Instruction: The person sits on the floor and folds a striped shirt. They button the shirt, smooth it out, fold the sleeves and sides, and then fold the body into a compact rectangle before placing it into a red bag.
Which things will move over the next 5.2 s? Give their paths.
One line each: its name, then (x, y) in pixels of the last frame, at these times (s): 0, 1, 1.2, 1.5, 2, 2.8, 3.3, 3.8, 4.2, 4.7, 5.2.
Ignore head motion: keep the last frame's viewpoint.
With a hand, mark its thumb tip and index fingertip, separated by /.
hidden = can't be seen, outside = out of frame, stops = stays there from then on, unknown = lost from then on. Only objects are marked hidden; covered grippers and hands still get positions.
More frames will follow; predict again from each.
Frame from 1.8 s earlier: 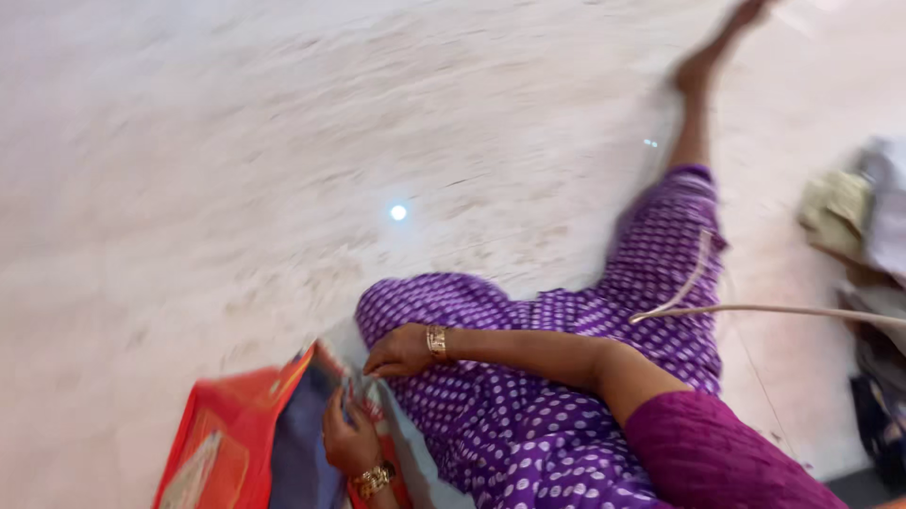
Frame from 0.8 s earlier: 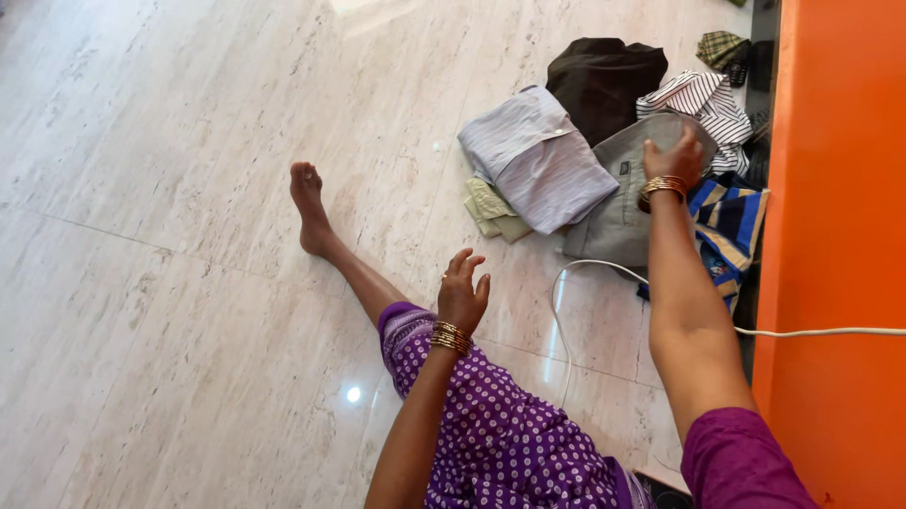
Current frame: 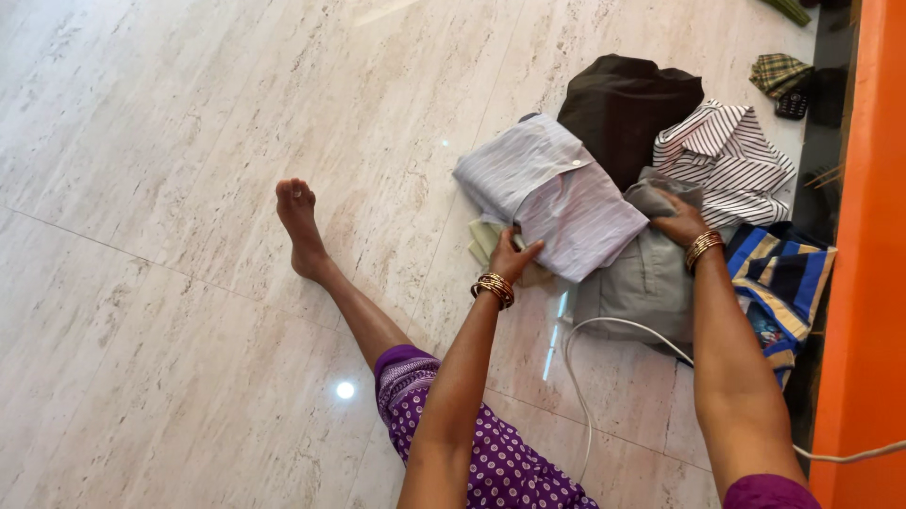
white shirt with dark stripes: (725, 163) (674, 182) (652, 185) (678, 194) (689, 202) hidden hidden (663, 199) (666, 188) (613, 219) outside
folded pale blue shirt: (549, 195) (503, 322) (498, 338) (504, 367) (501, 436) stops
folded grey trousers: (637, 276) (613, 498) stops
folded dark brown trousers: (627, 113) (528, 193) (524, 230) (559, 272) (554, 309) stops
left hand: (542, 247)/(518, 234) (510, 372)/(502, 369) (503, 381)/(498, 379) (500, 405)/(500, 397) outside/(404, 502) outside outside outside/(379, 507) (517, 405)/(513, 385) (484, 384)/(485, 362) outside
right hand: (643, 220)/(649, 188) (571, 216)/(567, 201) (573, 259)/(566, 243) (617, 263)/(619, 261) (656, 230)/(658, 221) (524, 162)/(518, 158) (355, 299)/(351, 304) (603, 229)/(681, 195) (624, 230)/(695, 220) (578, 223)/(588, 210) (370, 508)/(354, 488)

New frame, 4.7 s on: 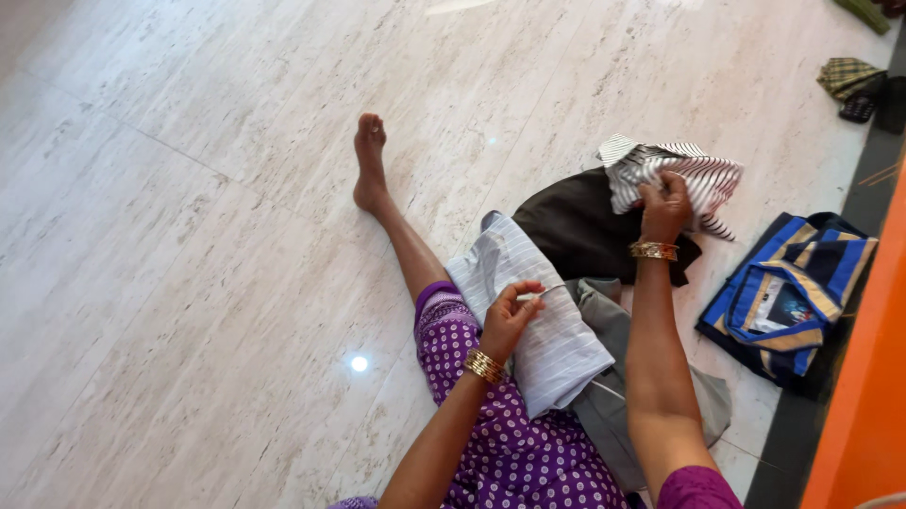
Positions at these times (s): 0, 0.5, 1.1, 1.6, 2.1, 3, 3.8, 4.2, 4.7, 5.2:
white shirt with dark stripes: (675, 184) (328, 367) outside outside outside (271, 374) (282, 388) (281, 387) (297, 390) (305, 384)
left hand: (533, 296)/(536, 281) (325, 383)/(315, 373) outside outside outside (358, 426)/(333, 412) (374, 430)/(363, 433) (364, 425)/(357, 424) (381, 410)/(376, 416) (402, 413)/(396, 414)
right hand: (642, 185)/(654, 174) (405, 382)/(393, 365) (318, 470)/(285, 423) (285, 365)/(282, 351) (171, 307)/(146, 291) (399, 380)/(386, 354) (386, 401)/(380, 388) (389, 448)/(390, 444) (410, 458)/(407, 454) (392, 432)/(387, 423)

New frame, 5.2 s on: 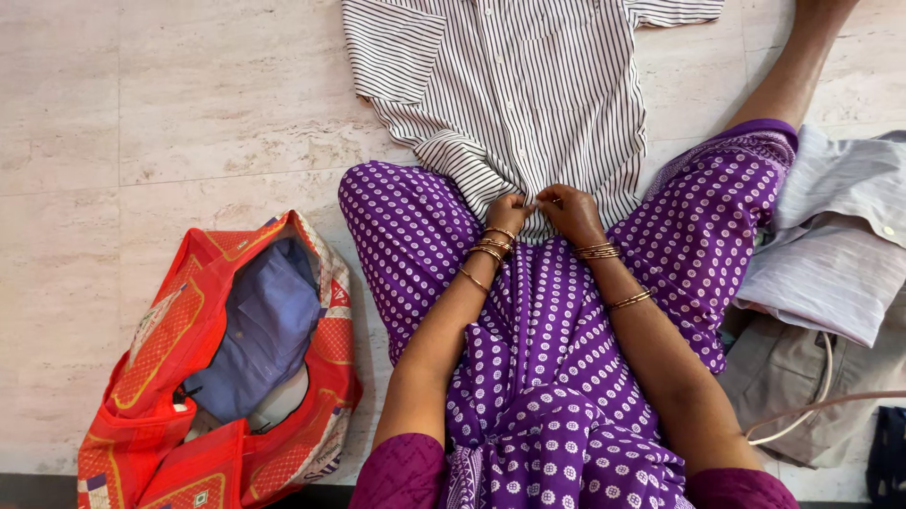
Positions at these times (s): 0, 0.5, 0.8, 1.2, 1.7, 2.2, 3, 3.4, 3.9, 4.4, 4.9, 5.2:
left hand: (536, 205)/(526, 202) (536, 206)/(527, 203) (534, 206)/(526, 202) (535, 209)/(528, 203) (538, 211)/(532, 203) (512, 184)/(503, 174) (522, 190)/(510, 190) (527, 190)/(517, 196) (540, 201)/(525, 210) (537, 203)/(527, 205) stops
right hand: (541, 205)/(542, 196) (538, 203)/(545, 203) (540, 205)/(542, 201) (544, 209)/(541, 203) (543, 208)/(545, 199) (537, 230)/(540, 221) (532, 227)/(536, 223) (531, 229)/(532, 225) (539, 204)/(540, 196) (539, 205)/(545, 202) (540, 208)/(544, 207) (538, 213)/(544, 210)

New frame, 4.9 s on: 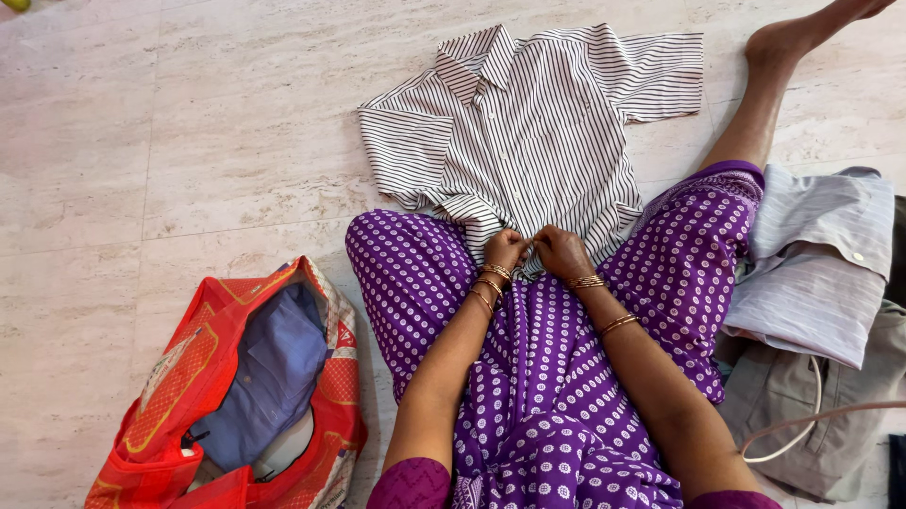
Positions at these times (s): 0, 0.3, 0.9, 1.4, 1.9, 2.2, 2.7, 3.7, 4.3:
left hand: (530, 241)/(524, 243) (530, 244)/(524, 245) (505, 191)/(494, 193) (510, 202)/(499, 205) (513, 203)/(506, 208) (510, 208)/(505, 208) (510, 211)/(505, 212) (515, 218)/(509, 217) (519, 219)/(511, 222)
right hand: (535, 242)/(539, 240) (534, 247)/(539, 244) (530, 255)/(536, 252) (536, 201)/(538, 200) (521, 192)/(524, 189) (519, 197)/(521, 190) (516, 201)/(523, 203) (519, 209)/(523, 207) (521, 207)/(526, 206)

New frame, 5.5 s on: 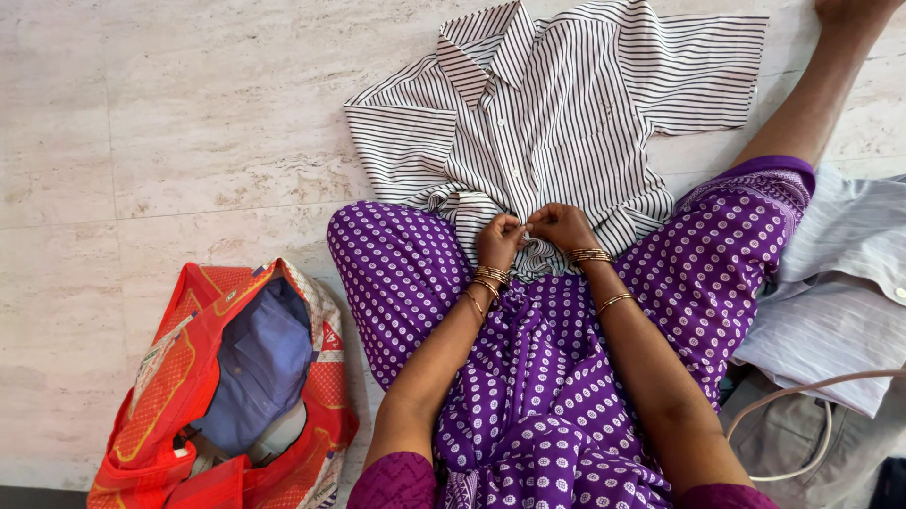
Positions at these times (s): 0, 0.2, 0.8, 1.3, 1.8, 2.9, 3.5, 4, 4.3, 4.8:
white shirt with dark stripes: (541, 141) (541, 141) (541, 144) (550, 154) (549, 153) (550, 149) (552, 164) stops
left hand: (524, 226)/(521, 225) (523, 222)/(522, 221) (464, 166)/(498, 162) (522, 201)/(511, 205) (521, 213)/(514, 212) (518, 156)/(507, 160) (515, 200)/(511, 200) stops
right hand: (530, 229)/(533, 222) (526, 230)/(533, 220) (537, 246)/(535, 230) (537, 261)/(535, 250) (526, 211)/(532, 206) (527, 219)/(532, 213) (528, 198)/(532, 195) (523, 198)/(529, 193) (526, 197)/(534, 197) (525, 207)/(528, 201)

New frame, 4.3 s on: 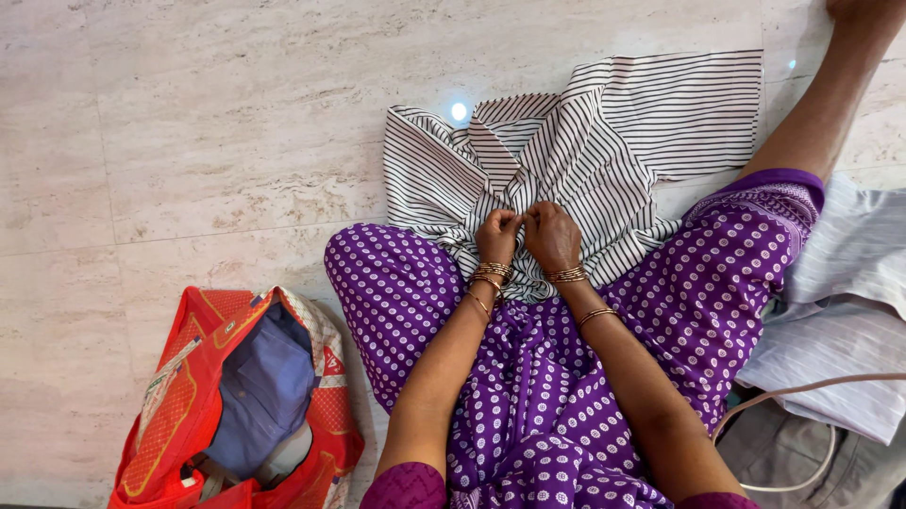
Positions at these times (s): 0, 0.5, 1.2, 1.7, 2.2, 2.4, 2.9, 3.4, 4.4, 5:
white shirt with dark stripes: (552, 178) (553, 180) (551, 180) (552, 178) (554, 176) (552, 180) (544, 175) (540, 181) (536, 16) (543, 30)
left hand: (521, 217)/(514, 217) (520, 220)/(514, 217) (522, 222)/(512, 226) (519, 222)/(515, 221) (521, 223)/(516, 220) (524, 226)/(523, 221) (493, 176)/(453, 154) (483, 159)/(479, 152) (436, 158)/(409, 140) (414, 162)/(402, 162)
right hand: (528, 215)/(536, 215) (527, 226)/(530, 220) (530, 221)/(529, 215) (527, 221)/(535, 221) (529, 226)/(533, 221) (529, 222)/(536, 221) (537, 211)/(544, 206) (566, 154)/(569, 139) (618, 144)/(642, 115) (655, 157)/(659, 148)

